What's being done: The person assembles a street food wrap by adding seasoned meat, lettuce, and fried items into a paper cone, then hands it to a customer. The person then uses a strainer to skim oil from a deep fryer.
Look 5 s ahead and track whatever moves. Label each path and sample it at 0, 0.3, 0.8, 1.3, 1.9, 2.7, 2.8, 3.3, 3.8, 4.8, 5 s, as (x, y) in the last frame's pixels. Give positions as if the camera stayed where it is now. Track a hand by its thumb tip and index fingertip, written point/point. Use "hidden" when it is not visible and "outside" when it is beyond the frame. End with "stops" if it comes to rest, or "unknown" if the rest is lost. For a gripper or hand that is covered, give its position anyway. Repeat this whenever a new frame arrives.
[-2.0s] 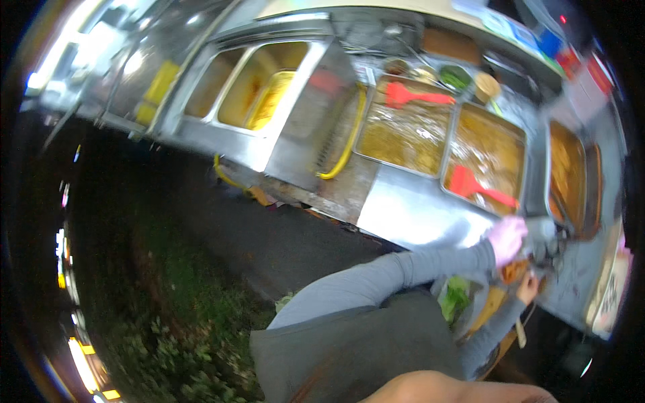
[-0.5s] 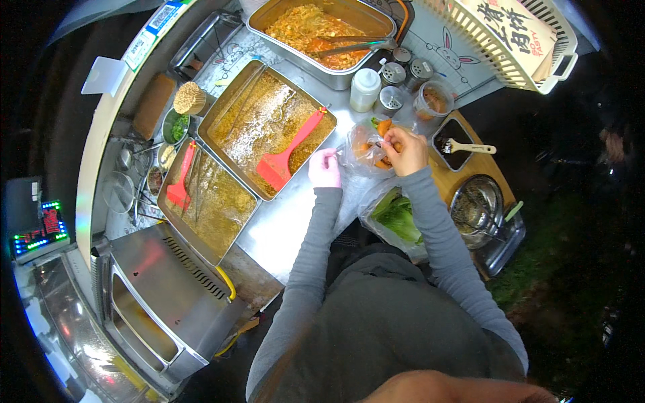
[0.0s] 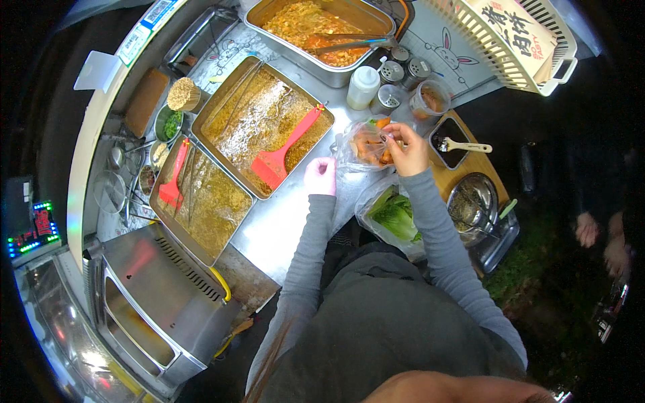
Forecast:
clear plastic bag of fried food: (369, 145) (377, 144) (373, 145) (389, 146) (400, 140) (520, 212) (526, 216) (523, 239) (537, 234) (554, 204) (561, 176)
left hand: (337, 162)/(332, 159) (345, 162)/(350, 144) (353, 157)/(354, 141) (381, 142)/(375, 138) (372, 135)/(385, 122) (522, 179)/(519, 177) (527, 191)/(519, 192) (528, 214)/(521, 210) (547, 217)/(550, 209) (554, 201)/(558, 198) (490, 227)/(493, 223)
right hand: (386, 138)/(386, 130) (387, 142)/(383, 136) (385, 150)/(381, 142) (405, 135)/(408, 136) (426, 126)/(415, 119) (531, 189)/(529, 192) (536, 199)/(534, 204) (541, 216)/(539, 219) (551, 213)/(551, 211) (567, 200)/(570, 195) (567, 171)/(573, 168)

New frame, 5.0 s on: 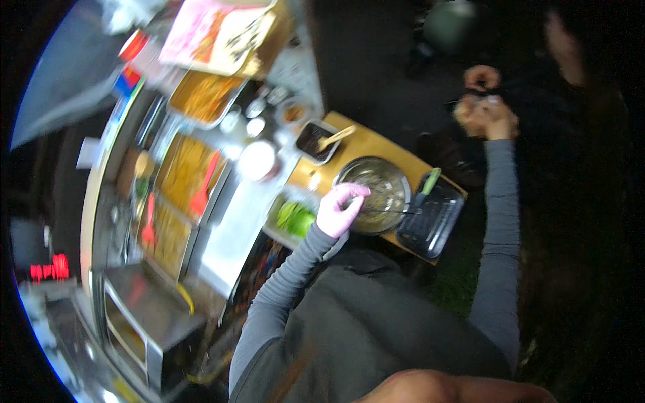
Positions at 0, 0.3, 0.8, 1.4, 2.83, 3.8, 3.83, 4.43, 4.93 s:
clear plastic bag of fried food: (474, 115) (457, 75) hidden hidden hidden hidden hidden hidden hidden
left hand: (360, 200)/(364, 196) (287, 250)/(289, 245) (240, 245)/(243, 236) (211, 262)/(223, 270) (244, 269)/(250, 265) (221, 287)/(223, 282) (221, 285)/(222, 280) (189, 207)/(190, 206) (190, 200)/(192, 199)
right hand: (482, 107)/(490, 100) (453, 111)/(468, 91) (422, 220)/(439, 207) (324, 149)/(332, 124) (121, 103)/(111, 90) (123, 81)/(117, 70) (121, 75)/(117, 62) (123, 12)/outside (125, 6)/outside

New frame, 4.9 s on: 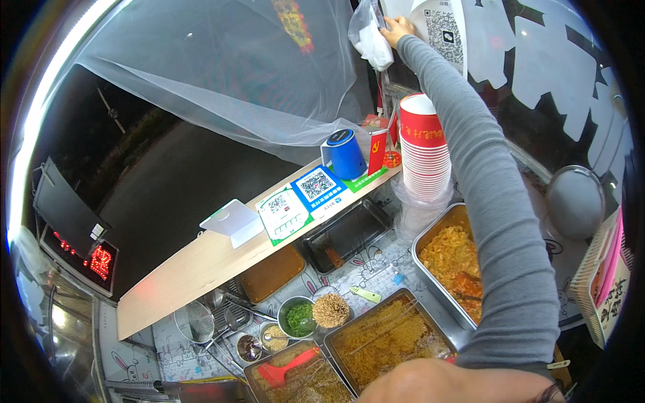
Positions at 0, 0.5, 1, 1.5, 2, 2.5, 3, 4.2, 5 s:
white paper tissue: hidden hidden hidden (376, 30) (379, 34) (419, 36) outside outside (510, 374)
left hand: (357, 363)/(356, 359) (357, 361)/(356, 358) (357, 363)/(356, 359) (357, 364)/(356, 360) (357, 368)/(357, 363) outside outside (505, 367)/(502, 362) outside
right hand: (377, 28)/(383, 17) (369, 19)/(376, 20) (370, 16)/(366, 18) (368, 35)/(373, 20) (378, 26)/(372, 19) (428, 85)/(438, 65) outside outside (507, 378)/(509, 375)

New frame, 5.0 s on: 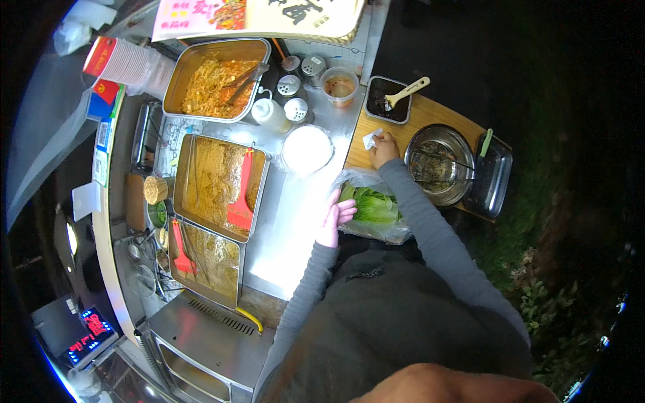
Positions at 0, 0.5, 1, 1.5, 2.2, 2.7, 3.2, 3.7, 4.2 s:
white paper tissue: (372, 139) (372, 149) (384, 133) (384, 141) (371, 133) (360, 204) (352, 221) (294, 197) (307, 239)
left hand: (333, 205)/(337, 191) (321, 222)/(328, 208) (317, 222)/(320, 210) (315, 233)/(319, 221) (317, 237)/(320, 225) (362, 223)/(355, 201) (345, 227)/(347, 218) (296, 202)/(291, 196) (305, 237)/(309, 234)
right hand: (371, 144)/(373, 141) (371, 151)/(374, 144) (386, 133)/(384, 127) (383, 140)/(385, 140) (372, 141)/(370, 130) (367, 208)/(359, 199) (361, 228)/(359, 222) (362, 222)/(355, 216) (383, 224)/(376, 219)

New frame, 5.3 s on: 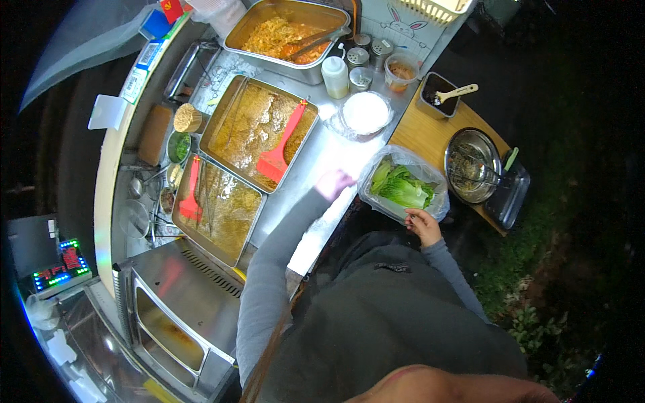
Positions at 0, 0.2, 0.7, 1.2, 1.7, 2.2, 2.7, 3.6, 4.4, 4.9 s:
white paper tissue: (346, 179) (334, 193) (334, 201) (326, 148) (338, 203) (337, 190) (336, 175) (281, 190) (309, 225) (331, 201)
bagged red paper tub with white lid: (365, 114) (365, 114) (371, 115) (420, 134) (427, 136) (397, 134) (382, 131) (390, 110) stops
left hand: (349, 185)/(356, 183) (336, 197)/(343, 194) (336, 207)/(342, 204) (329, 151)/(329, 146) (337, 211)/(344, 204) (361, 159)/(360, 150) (333, 174)/(333, 166) (282, 191)/(278, 188) (309, 227)/(313, 221) (333, 201)/(339, 199)
right hand: (413, 216)/(406, 211) (420, 213)/(414, 208) (377, 124)/(389, 117) (429, 151)/(429, 143) (435, 157)/(432, 153) (416, 151)/(416, 152) (410, 142)/(409, 141) (410, 116)/(410, 115) (422, 133)/(429, 121) (451, 197)/(461, 181)

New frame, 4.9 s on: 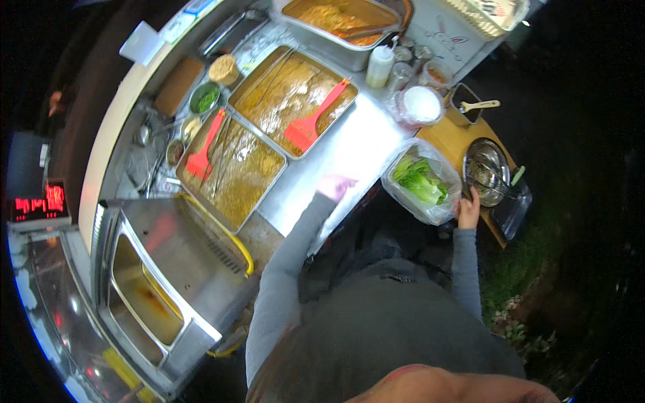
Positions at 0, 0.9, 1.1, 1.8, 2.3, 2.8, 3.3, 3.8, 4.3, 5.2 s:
white paper tissue: (349, 184) (329, 172) (332, 173) (353, 119) (369, 139) (344, 190) (463, 252) hidden hidden hidden
left hand: (351, 185)/(357, 184) (325, 167)/(326, 166) (328, 168)/(326, 163) (355, 123)/(355, 118) (366, 143)/(368, 137) (343, 189)/(348, 186) (461, 252)/(468, 244) (420, 250)/(419, 253) (347, 247)/(362, 251) (222, 386)/(219, 370)
right hand: (462, 199)/(473, 187) (459, 262)/(468, 255) (459, 260)/(467, 252) (452, 243)/(459, 233) (445, 251)/(452, 240) (439, 256)/(443, 248) (423, 290)/(422, 284) (432, 294)/(422, 296) (446, 209)/(438, 205) (249, 194)/(248, 189)

